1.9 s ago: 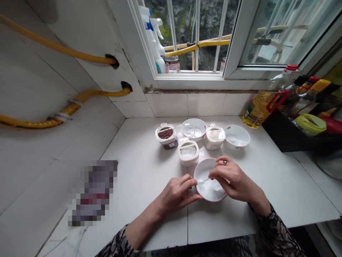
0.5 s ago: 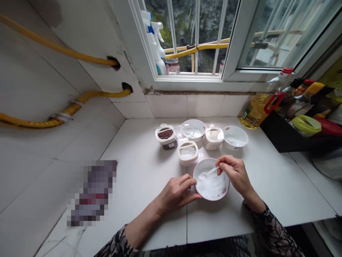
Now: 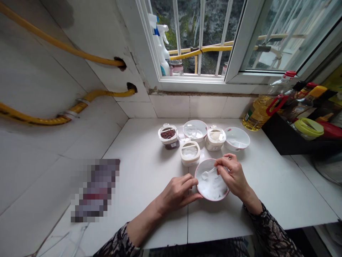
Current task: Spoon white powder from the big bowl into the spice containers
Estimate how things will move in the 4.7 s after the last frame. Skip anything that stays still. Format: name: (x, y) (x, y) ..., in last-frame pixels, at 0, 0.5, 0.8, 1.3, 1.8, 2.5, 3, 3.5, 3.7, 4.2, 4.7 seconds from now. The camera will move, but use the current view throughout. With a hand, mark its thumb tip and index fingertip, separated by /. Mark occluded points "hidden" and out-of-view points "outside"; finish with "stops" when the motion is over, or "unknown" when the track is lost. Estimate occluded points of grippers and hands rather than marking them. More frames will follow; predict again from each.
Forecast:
small white plastic spoon: (210, 172) (210, 174) (213, 171) (213, 158) (201, 151) (209, 171) (208, 173) (212, 171) (207, 158) (209, 159) (207, 172)
right hand: (219, 165)/(214, 170) (221, 162)/(218, 167) (223, 160)/(221, 162) (224, 152)/(221, 153) (215, 155)/(207, 155) (216, 164)/(212, 169) (216, 166)/(211, 171) (220, 159)/(217, 163) (220, 151)/(217, 153) (222, 155)/(217, 158) (215, 164)/(211, 171)

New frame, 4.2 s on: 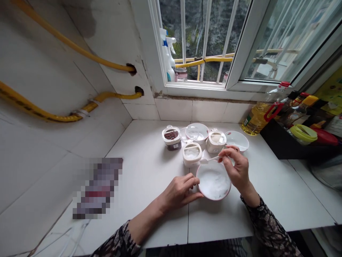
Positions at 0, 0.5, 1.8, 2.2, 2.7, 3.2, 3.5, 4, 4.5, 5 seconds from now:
small white plastic spoon: (211, 159) (208, 172) (212, 167) (208, 174) (212, 173) (208, 156) (200, 153) (206, 174) (207, 174) (211, 175)
right hand: (223, 155)/(217, 158) (215, 165)/(212, 171) (221, 160)/(217, 164) (215, 166)/(211, 172) (220, 163)/(216, 166) (220, 151)/(217, 152) (213, 157)/(204, 158) (213, 167)/(209, 170) (217, 166)/(212, 170) (219, 165)/(216, 169)

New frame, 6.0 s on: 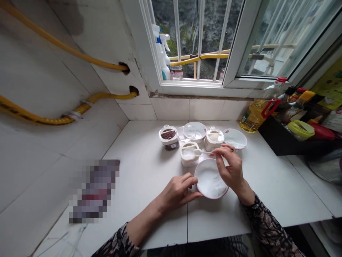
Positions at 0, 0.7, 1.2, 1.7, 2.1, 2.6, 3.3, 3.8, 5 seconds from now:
small white plastic spoon: (204, 152) (211, 173) (204, 178) (207, 174) (213, 168) (212, 168) (213, 168) (212, 168) (211, 174)
left hand: (202, 194)/(197, 186) (205, 201)/(200, 198) (200, 193)/(203, 194) (201, 192)/(202, 185) (189, 176)/(195, 175) (191, 177)/(197, 174) (189, 173)/(194, 177) (200, 182)/(208, 178) (205, 193)/(201, 184)
right hand: (217, 155)/(211, 155) (222, 165)/(219, 169) (214, 172)/(211, 177) (218, 168)/(214, 174) (223, 163)/(219, 167) (222, 164)/(218, 168) (223, 163)/(217, 167) (222, 163)/(218, 167) (222, 166)/(219, 172)

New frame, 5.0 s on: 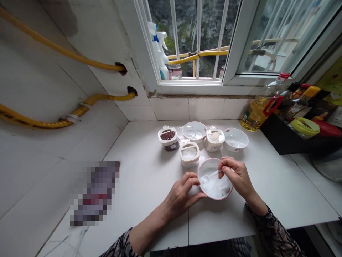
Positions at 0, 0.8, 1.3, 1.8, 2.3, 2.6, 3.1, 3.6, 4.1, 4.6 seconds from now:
small white plastic spoon: (212, 176) (213, 168) (206, 149) (210, 165) (213, 175) (215, 172) (214, 170) (206, 177) (208, 161) (203, 152)
right hand: (223, 167)/(219, 173) (224, 161)/(222, 164) (219, 147)/(216, 148) (223, 157)/(219, 163) (219, 164)/(216, 171) (221, 162)/(218, 168) (223, 159)/(220, 162) (214, 168)/(210, 174) (221, 154)/(218, 157) (217, 154)/(211, 155)

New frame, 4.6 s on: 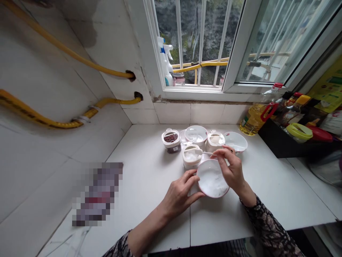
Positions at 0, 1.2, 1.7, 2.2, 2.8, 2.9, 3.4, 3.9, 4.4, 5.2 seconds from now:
small white plastic spoon: (205, 153) (214, 172) (212, 172) (213, 172) (213, 172) (212, 172) (204, 150) (211, 164) (209, 176) (212, 166)
right hand: (218, 155)/(213, 156) (223, 161)/(220, 166) (219, 165)/(216, 170) (222, 162)/(219, 166) (221, 162)/(218, 167) (221, 162)/(218, 166) (216, 152)/(211, 152) (223, 155)/(220, 158) (215, 168)/(210, 173) (222, 157)/(219, 159)

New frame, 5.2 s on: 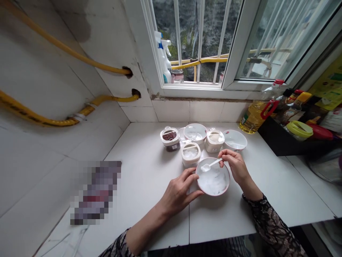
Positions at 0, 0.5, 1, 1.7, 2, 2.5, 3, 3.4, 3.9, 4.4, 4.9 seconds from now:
small white plastic spoon: (212, 164) (201, 152) (212, 165) (207, 174) (207, 174) (208, 174) (211, 170) (206, 153) (209, 155) (210, 171) (206, 174)
right hand: (221, 155)/(219, 157) (212, 155)/(205, 156) (219, 160)/(215, 163) (214, 165)/(210, 171) (216, 164)/(212, 170) (215, 166)/(210, 171) (221, 160)/(218, 163) (219, 149)/(216, 150) (222, 155)/(216, 155) (216, 165)/(211, 170) (214, 166)/(209, 170)

